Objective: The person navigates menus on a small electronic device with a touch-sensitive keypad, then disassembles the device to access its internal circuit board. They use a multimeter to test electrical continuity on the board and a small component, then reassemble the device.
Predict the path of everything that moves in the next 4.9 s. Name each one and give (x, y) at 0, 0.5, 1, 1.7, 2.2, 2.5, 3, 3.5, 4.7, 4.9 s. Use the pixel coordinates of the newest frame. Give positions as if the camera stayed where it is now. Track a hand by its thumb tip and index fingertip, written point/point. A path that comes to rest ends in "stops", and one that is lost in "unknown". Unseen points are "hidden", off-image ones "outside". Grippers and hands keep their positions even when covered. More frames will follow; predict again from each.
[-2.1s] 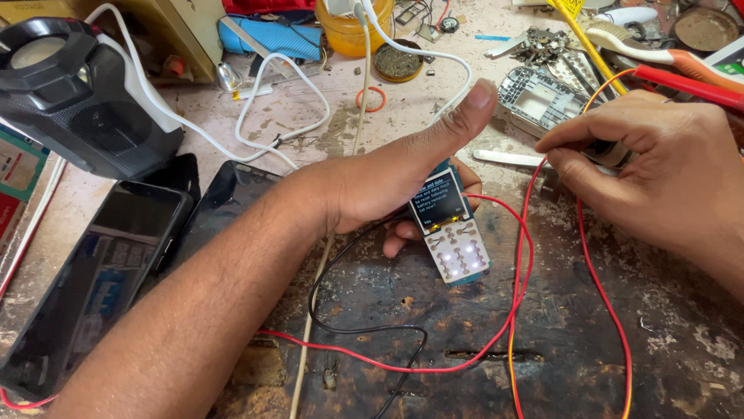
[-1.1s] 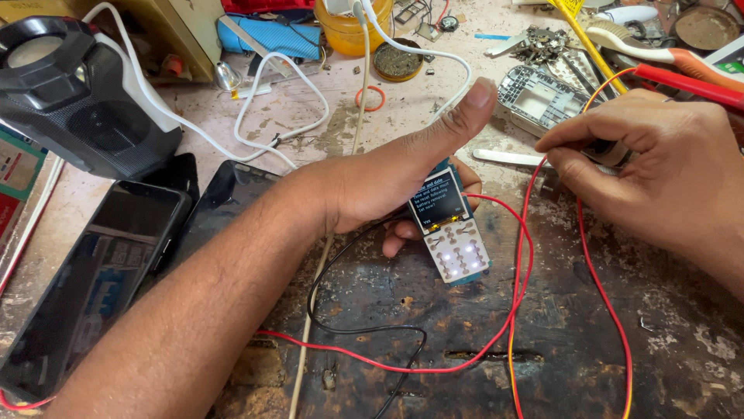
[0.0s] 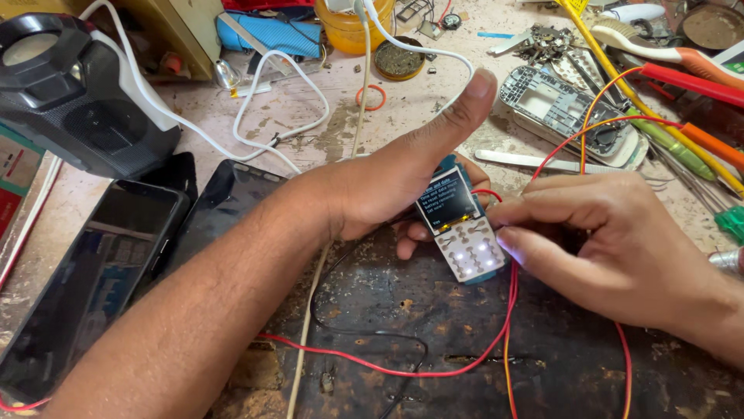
left hand: (476, 80)/(453, 215) (481, 97)/(491, 140) (480, 100)/(492, 140) (478, 148)/(480, 203) (490, 138)/(480, 217) (485, 140)/(485, 208) (486, 142)/(481, 212) (486, 140)/(484, 213) (487, 142)/(482, 217) (488, 145)/(481, 220)
right hand: (511, 243)/(492, 223) (512, 241)/(507, 240) (506, 242)/(504, 239) (502, 244)/(499, 238) (510, 238)/(499, 223) (507, 234)/(499, 225) (505, 236)/(505, 234) stops

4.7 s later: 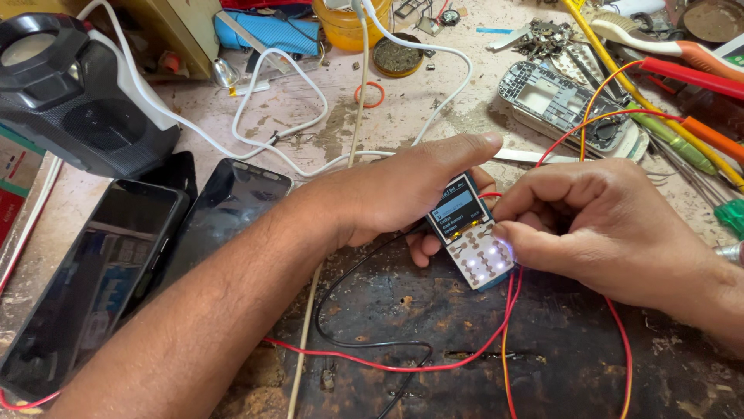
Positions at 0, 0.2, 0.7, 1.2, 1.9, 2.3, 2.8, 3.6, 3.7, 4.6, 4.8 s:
caseless keypad phone with lit screen: (468, 230) (469, 231) (470, 229) (470, 230) (467, 226) (465, 226) (458, 223) stops
left hand: (490, 138)/(485, 214) (492, 141)/(484, 217) (491, 141)/(484, 213) (486, 141)/(484, 197) (481, 141)/(481, 202) (488, 141)/(483, 200) (489, 127)/(477, 216) (484, 106)/(468, 211) (482, 107)/(469, 205) (488, 124)/(466, 209) (491, 114)/(469, 206)
right hand: (509, 241)/(505, 231) (509, 241)/(509, 232) (543, 223)/(516, 210) (518, 275)/(485, 251) (517, 270)/(483, 246) (519, 278)/(485, 247) (516, 272)/(480, 248) (513, 272)/(472, 245) (513, 272)/(472, 245) (523, 249)/(493, 232) (528, 245)/(494, 228)

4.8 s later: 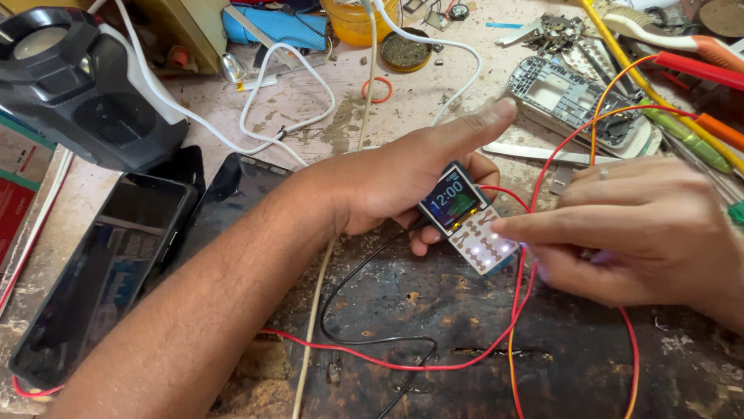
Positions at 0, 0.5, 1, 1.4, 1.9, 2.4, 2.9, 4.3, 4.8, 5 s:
left hand: (503, 109)/(479, 202) (503, 108)/(476, 206) (503, 111)/(476, 210) (500, 112)/(483, 194) (497, 114)/(477, 208) (502, 112)/(487, 196) (504, 115)/(486, 198) (503, 114)/(475, 210) (505, 112)/(481, 205) (502, 113)/(469, 215)
right hand: (538, 242)/(504, 224) (526, 281)/(489, 268) (524, 287)/(469, 248) (525, 281)/(456, 240) (539, 290)/(457, 244) (523, 281)/(480, 237) (526, 276)/(483, 239) (535, 260)/(480, 225) stops

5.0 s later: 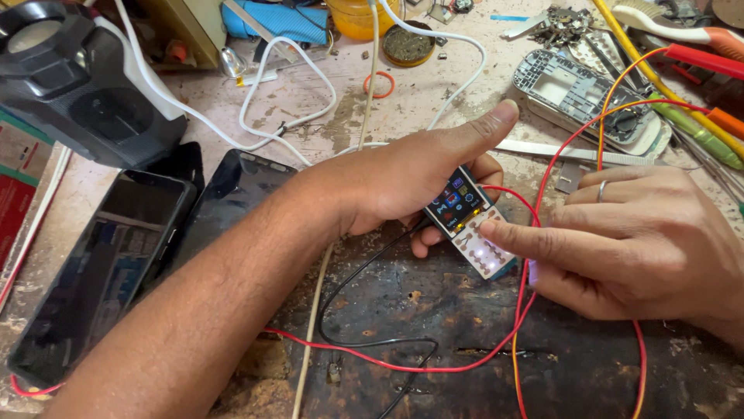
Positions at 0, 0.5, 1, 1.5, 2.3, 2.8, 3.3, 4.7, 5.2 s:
left hand: (508, 108)/(473, 211) (506, 111)/(475, 208) (505, 110)/(479, 207) (505, 112)/(483, 208) (503, 114)/(486, 201) (506, 112)/(483, 205) (502, 115)/(485, 201) (513, 121)/(487, 211) (507, 122)/(483, 208)
right hand: (540, 255)/(487, 221) (535, 259)/(481, 220) (539, 259)/(483, 222) (544, 259)/(488, 223) (546, 277)/(487, 230) (531, 273)/(486, 229) (532, 280)/(481, 228) (522, 282)/(464, 242) (518, 284)/(458, 246)

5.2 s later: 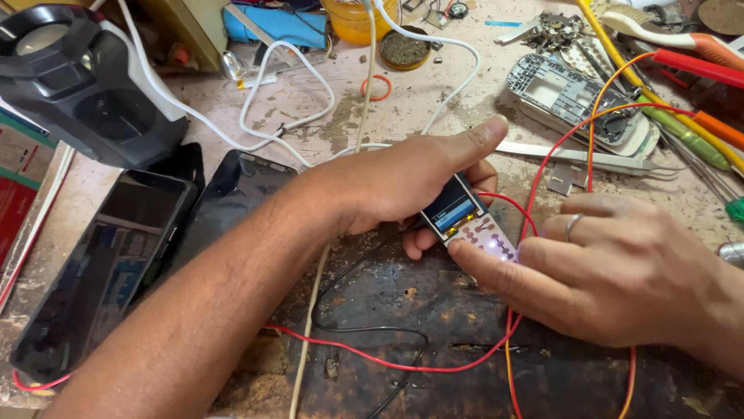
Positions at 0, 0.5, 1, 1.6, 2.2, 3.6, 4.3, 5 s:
right hand: (516, 283)/(455, 245) (531, 262)/(503, 242) (515, 279)/(480, 238) (520, 276)/(478, 236) (514, 276)/(478, 238) (515, 272)/(475, 238) (518, 269)/(481, 237) (518, 276)/(483, 242)

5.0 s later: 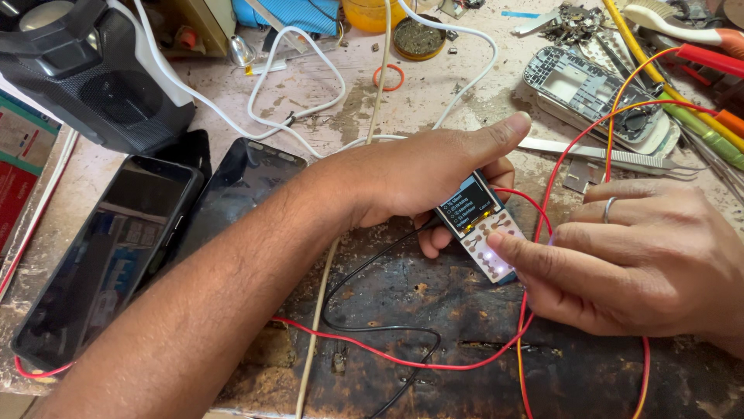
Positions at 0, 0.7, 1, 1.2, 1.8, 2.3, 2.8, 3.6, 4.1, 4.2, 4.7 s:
left hand: (523, 117)/(501, 198) (520, 119)/(496, 200) (524, 120)/(500, 202) (523, 118)/(486, 209) (522, 119)/(489, 205) (520, 115)/(486, 206) (526, 124)/(494, 206) (522, 124)/(491, 206) (522, 122)/(493, 206) (522, 120)/(486, 205) (526, 121)/(484, 209)
right hand: (527, 272)/(493, 237) (523, 272)/(481, 238) (521, 285)/(470, 248) (520, 281)/(472, 244) (542, 266)/(489, 238) (538, 266)/(494, 237) (540, 271)/(486, 232) (541, 253)/(495, 233) (531, 287)/(491, 244) (522, 292)/(490, 240) (527, 284)/(491, 240)

